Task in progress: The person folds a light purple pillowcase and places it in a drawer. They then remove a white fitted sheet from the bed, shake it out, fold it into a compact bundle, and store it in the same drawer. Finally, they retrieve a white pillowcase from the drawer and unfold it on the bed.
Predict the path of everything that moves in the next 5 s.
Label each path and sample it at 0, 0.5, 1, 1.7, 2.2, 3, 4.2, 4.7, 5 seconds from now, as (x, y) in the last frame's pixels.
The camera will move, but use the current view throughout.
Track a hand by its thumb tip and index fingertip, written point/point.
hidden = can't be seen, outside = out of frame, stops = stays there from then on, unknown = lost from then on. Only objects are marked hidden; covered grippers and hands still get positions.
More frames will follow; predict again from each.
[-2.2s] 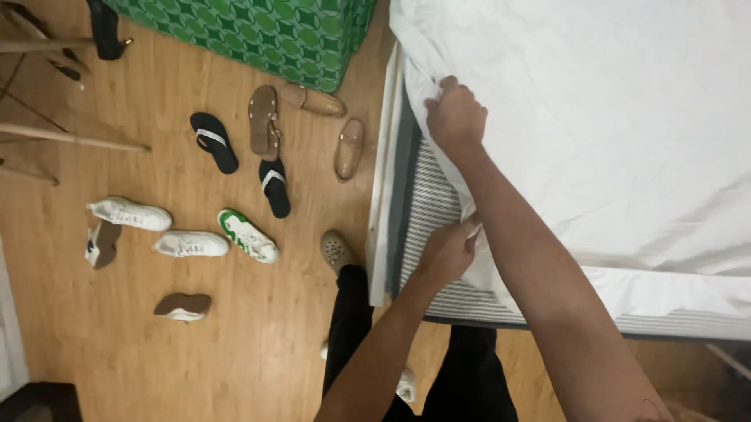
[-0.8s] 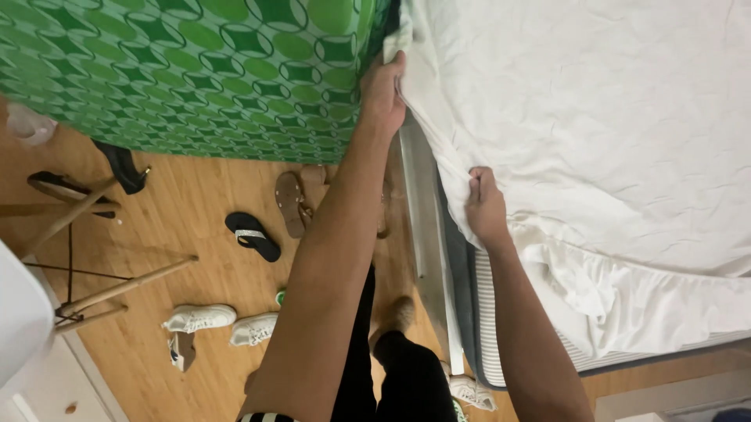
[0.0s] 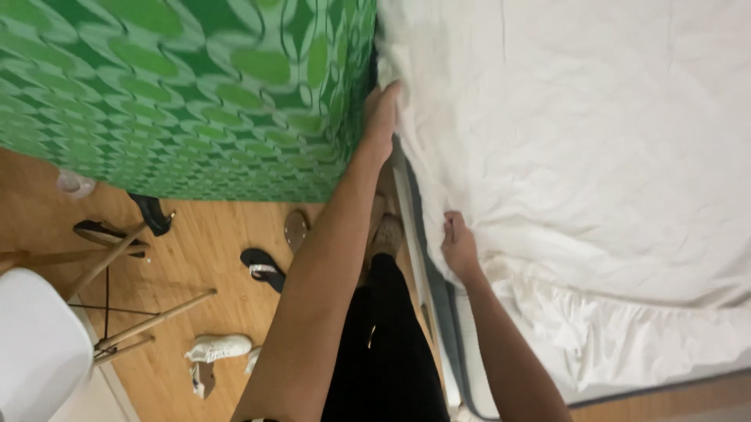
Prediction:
white fitted sheet: (575, 182) (612, 144) (610, 101) (581, 5) (564, 4) (562, 16) outside outside outside
left hand: (397, 84)/(402, 78) (393, 28)/(406, 33) outside outside outside outside outside outside outside
right hand: (449, 219)/(448, 214) (451, 221)/(447, 217) (450, 227)/(445, 227) outside outside outside outside outside outside

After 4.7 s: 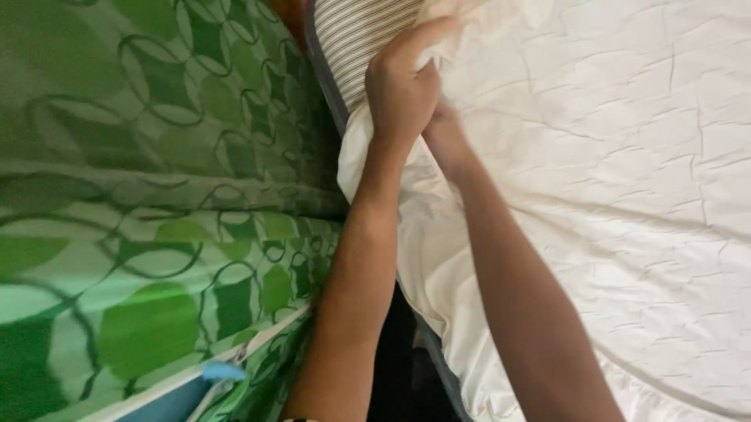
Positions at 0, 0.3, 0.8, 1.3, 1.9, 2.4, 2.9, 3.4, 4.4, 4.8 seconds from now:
white fitted sheet: (575, 199) (595, 217) (633, 250) (687, 345) (613, 331) (609, 354) outside outside outside outside
left hand: (427, 57)/(449, 18) (457, 136)/(470, 77) (490, 263)/(511, 227) (644, 335)/(663, 310) (515, 387)/(474, 361) outside/(491, 400) outside outside outside outside
right hand: (422, 111)/(415, 105) (536, 41)/(522, 21) (556, 220)/(546, 224) (705, 378)/(748, 361) (609, 413)/(639, 405) outside outside outside outside outside

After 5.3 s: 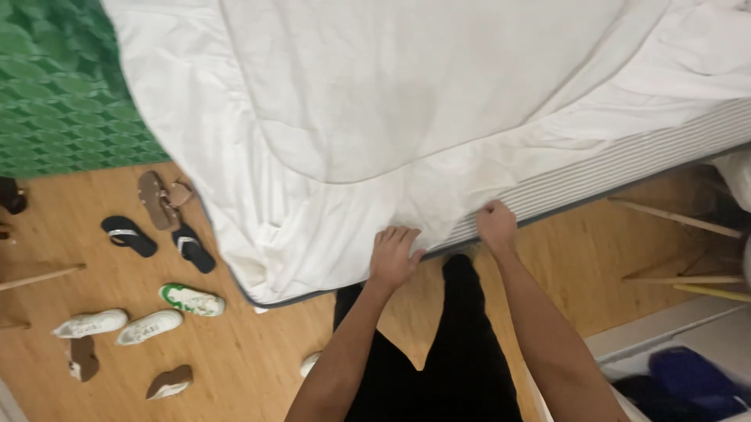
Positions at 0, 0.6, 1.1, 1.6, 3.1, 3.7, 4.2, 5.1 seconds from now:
white fitted sheet: (405, 117) (430, 103) (435, 91) (436, 100) (539, 29) outside outside outside
left hand: (420, 251)/(415, 229) (510, 181)/(510, 137) (533, 197)/(525, 198) (496, 201)/(495, 215) (675, 71)/(655, 57) (717, 62)/(702, 67) outside outside
right hand: (486, 209)/(486, 206) (605, 137)/(603, 134) (614, 126)/(610, 121) (666, 157)/(656, 163) outside outside outside outside

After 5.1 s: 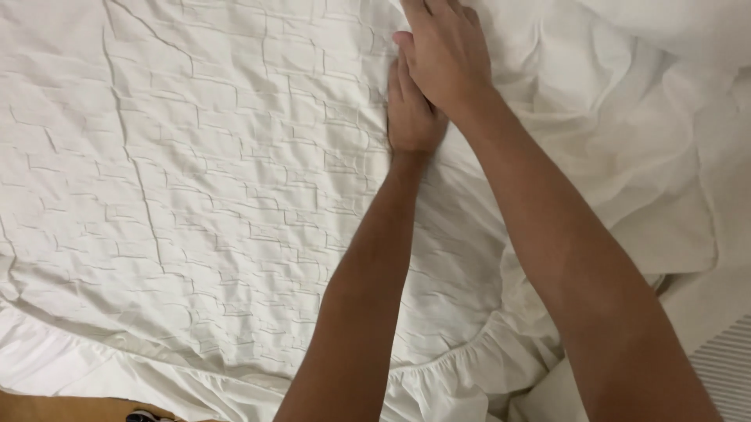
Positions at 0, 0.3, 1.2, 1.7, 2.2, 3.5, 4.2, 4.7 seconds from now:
white fitted sheet: (329, 199) (311, 185) (411, 220) (384, 241) (359, 243) (336, 353) (270, 261) (278, 228)
left hand: (440, 73)/(401, 41) (418, 74)/(396, 39) (432, 67)/(420, 25) (513, 299)/(507, 266) outside outside/(543, 384) (405, 307)/(395, 269) (569, 280)/(552, 160)
right hand: (400, 33)/outside (437, 34)/(419, 17) (607, 203)/(612, 177) (627, 331)/(693, 341) (673, 409)/(695, 401) outside (437, 327)/(431, 305) (699, 119)/(673, 102)

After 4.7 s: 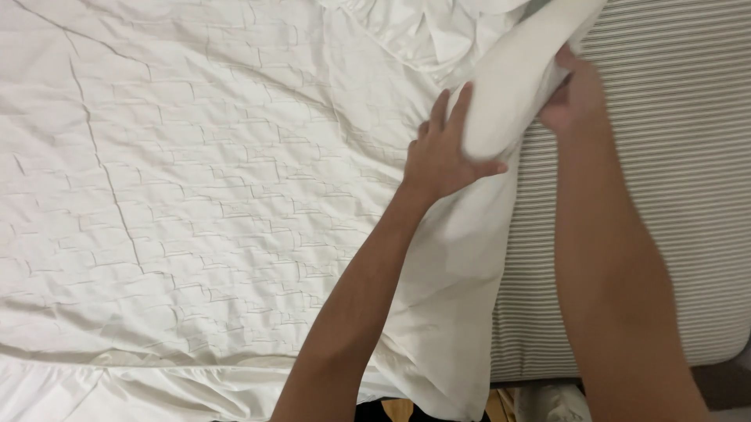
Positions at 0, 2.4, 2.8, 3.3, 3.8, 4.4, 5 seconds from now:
white fitted sheet: (264, 199) (321, 198) (259, 229) (228, 259) (215, 274) (163, 283) (49, 323)
left hand: (504, 172)/(465, 81) (354, 51)/(316, 25) (364, 234)/(325, 207) (360, 339)/(320, 303) (339, 358)/(319, 318) (205, 362)/(187, 341) outside
right hand: (562, 45)/(546, 42) (443, 36)/(454, 47) (441, 208)/(454, 175) (405, 341)/(417, 311) (412, 362)/(424, 335) (282, 366)/(276, 332) outside/(48, 403)

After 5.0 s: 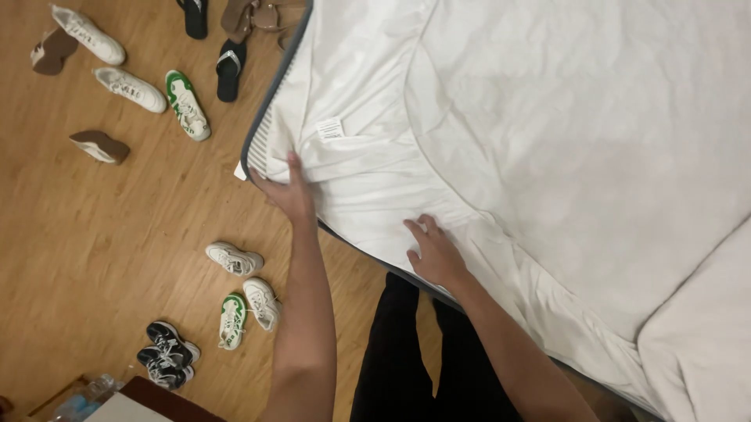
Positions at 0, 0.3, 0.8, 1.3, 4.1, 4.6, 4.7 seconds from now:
white fitted sheet: (528, 170) (511, 163) (586, 181) (633, 169) hidden (630, 133) (627, 143)
left hand: (294, 155)/(251, 168) (304, 150)/(301, 143) (450, 237)/(462, 205) (469, 225)/(474, 202) outside outside outside
right hand: (412, 251)/(408, 220) (411, 234)/(411, 214) (461, 163)/(470, 117) (474, 215)/(474, 195) unknown

